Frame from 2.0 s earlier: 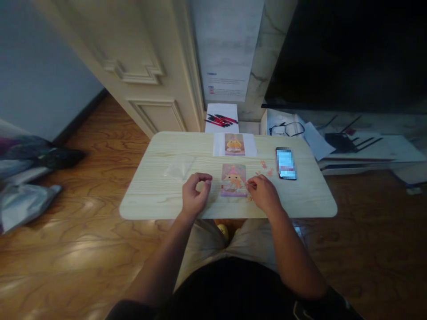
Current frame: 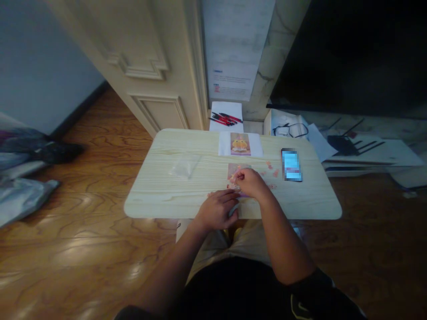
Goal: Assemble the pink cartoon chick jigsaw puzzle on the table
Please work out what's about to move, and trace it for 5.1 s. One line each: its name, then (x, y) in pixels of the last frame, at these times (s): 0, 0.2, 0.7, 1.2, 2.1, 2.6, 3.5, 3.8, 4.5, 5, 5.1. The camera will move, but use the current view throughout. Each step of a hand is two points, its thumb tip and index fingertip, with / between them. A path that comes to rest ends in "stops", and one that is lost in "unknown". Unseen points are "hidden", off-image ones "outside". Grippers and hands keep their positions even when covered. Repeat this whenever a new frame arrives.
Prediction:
small pink jigsaw piece: (232, 181) (231, 180) (270, 185) hidden hidden hidden hidden hidden hidden hidden hidden
small pink jigsaw piece: hidden hidden hidden (275, 174) (249, 176) (252, 185) (257, 189) (255, 188) (251, 194) hidden hidden
left hand: (236, 213)/(242, 205) (236, 212)/(241, 205) (251, 204)/(255, 193) (252, 199)/(255, 188) (246, 218)/(252, 206) (247, 216)/(252, 202) (227, 196)/(229, 185) (232, 198)/(226, 178) (233, 197)/(228, 176) (218, 189)/(217, 178) (211, 187)/(214, 180)
right hand: (235, 179)/(234, 180) (232, 180)/(232, 182) (274, 185)/(275, 187) (276, 174)/(274, 175) (250, 177)/(249, 175) (254, 187)/(253, 186) (261, 190)/(257, 189) (259, 192)/(256, 189) (253, 197)/(250, 195) (259, 192)/(256, 191) (259, 192)/(256, 190)

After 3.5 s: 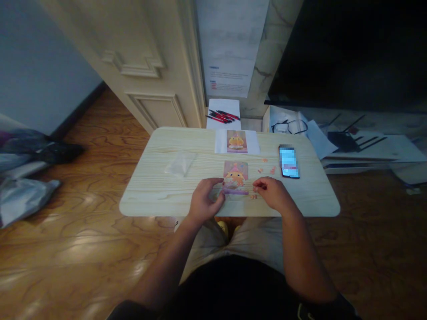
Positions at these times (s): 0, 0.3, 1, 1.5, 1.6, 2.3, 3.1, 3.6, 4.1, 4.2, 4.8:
dark pink jigsaw piece: hidden hidden hidden hidden hidden (259, 184) (258, 181) (249, 182) stops
left hand: (222, 194)/(224, 182) (228, 196)/(221, 175) (229, 195)/(223, 174) (213, 187)/(211, 176) (205, 184)/(209, 177) (205, 191)/(207, 191) (213, 181)/(213, 180) (239, 192)/(240, 180) (238, 192)/(240, 182) (238, 192)/(240, 182) (239, 192)/(245, 183)
right hand: (257, 188)/(254, 187) (255, 190)/(252, 187) (249, 194)/(246, 193) (255, 190)/(252, 189) (255, 189)/(252, 187) (267, 188)/(263, 187) (264, 184)/(260, 182) (253, 183)/(250, 183) (247, 179)/(243, 179) (248, 179)/(245, 179) (250, 182)/(248, 182)

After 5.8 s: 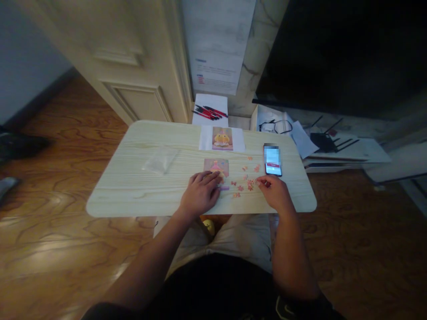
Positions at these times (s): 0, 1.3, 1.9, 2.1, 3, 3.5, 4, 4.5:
small pink jigsaw piece: hidden hidden hidden (245, 169) (243, 168) (238, 171) (236, 175) (226, 174)
left hand: (219, 189)/(224, 180) (218, 189)/(223, 180) (219, 189)/(223, 180) (219, 189)/(222, 179) (227, 190)/(229, 186) (226, 188)/(228, 185) (212, 182)/(216, 174) (215, 183)/(219, 176)
right hand: (261, 183)/(257, 181) (251, 184)/(248, 182) (240, 182)/(237, 181) (256, 181)/(254, 178) (245, 168)/(248, 170) (244, 174)/(237, 172) (238, 176)/(237, 176) (229, 176)/(227, 177)

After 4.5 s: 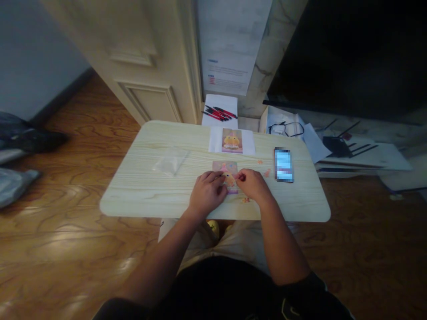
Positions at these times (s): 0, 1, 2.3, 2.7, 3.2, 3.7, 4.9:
small pink jigsaw piece: (236, 177) (247, 180) hidden hidden hidden hidden hidden
small pink jigsaw piece: hidden hidden hidden (246, 188) (246, 184) (240, 184) (224, 178)
left hand: (224, 186)/(228, 179) (224, 187)/(229, 179) (225, 188)/(229, 181) (224, 188)/(228, 180) (229, 191)/(228, 178) (230, 192)/(225, 172) (213, 192)/(212, 188)
right hand: (238, 179)/(236, 181) (247, 180)/(246, 181) (250, 185)/(244, 185) (247, 188)/(247, 185) (251, 184)/(243, 181) (242, 186)/(240, 183) (226, 181)/(224, 178)

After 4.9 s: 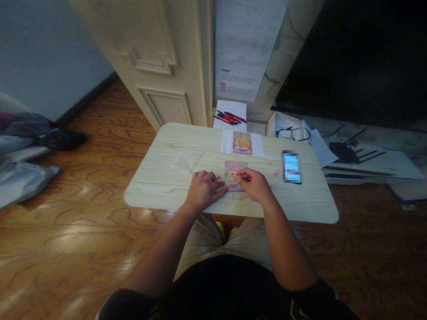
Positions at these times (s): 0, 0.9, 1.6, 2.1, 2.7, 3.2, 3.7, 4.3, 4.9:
small pink jigsaw piece: (236, 176) (238, 178) (234, 176) (256, 183) hidden hidden hidden hidden hidden
left hand: (225, 189)/(224, 186) (226, 190)/(225, 188) (226, 190)/(225, 187) (234, 193)/(233, 184) (245, 201)/(248, 193) (245, 201)/(247, 195) (244, 200)/(246, 196) (226, 187)/(226, 187) (231, 190)/(232, 188)
right hand: (237, 179)/(235, 176) (240, 181)/(238, 180) (238, 178)/(234, 177) (259, 183)/(256, 182) (284, 186)/(279, 183) (291, 184)/(286, 180) (277, 175)/(275, 174) (275, 177)/(271, 175) (271, 177)/(269, 173)

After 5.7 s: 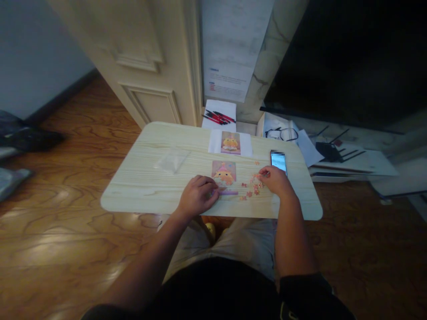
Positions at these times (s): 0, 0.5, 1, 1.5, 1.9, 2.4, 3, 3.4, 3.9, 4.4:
pink and orange jigsaw piece: (258, 174) (255, 172) (226, 183) (224, 186) (226, 184) (223, 185) (219, 183) (222, 181) (220, 183) (233, 184)
left hand: (218, 192)/(219, 190) (219, 194)/(220, 193) (220, 200)/(225, 196) (220, 200)/(223, 199) (218, 196)/(219, 196) (219, 197)/(217, 198) (220, 199)/(219, 195) (220, 198)/(221, 193) stops
right hand: (259, 176)/(259, 175) (258, 176)/(254, 173) (230, 186)/(227, 185) (229, 185)/(224, 188) (230, 184)/(225, 182) (228, 186)/(225, 187) (222, 182)/(221, 185) (226, 178)/(223, 179) (223, 182)/(222, 183) (237, 184)/(234, 183)

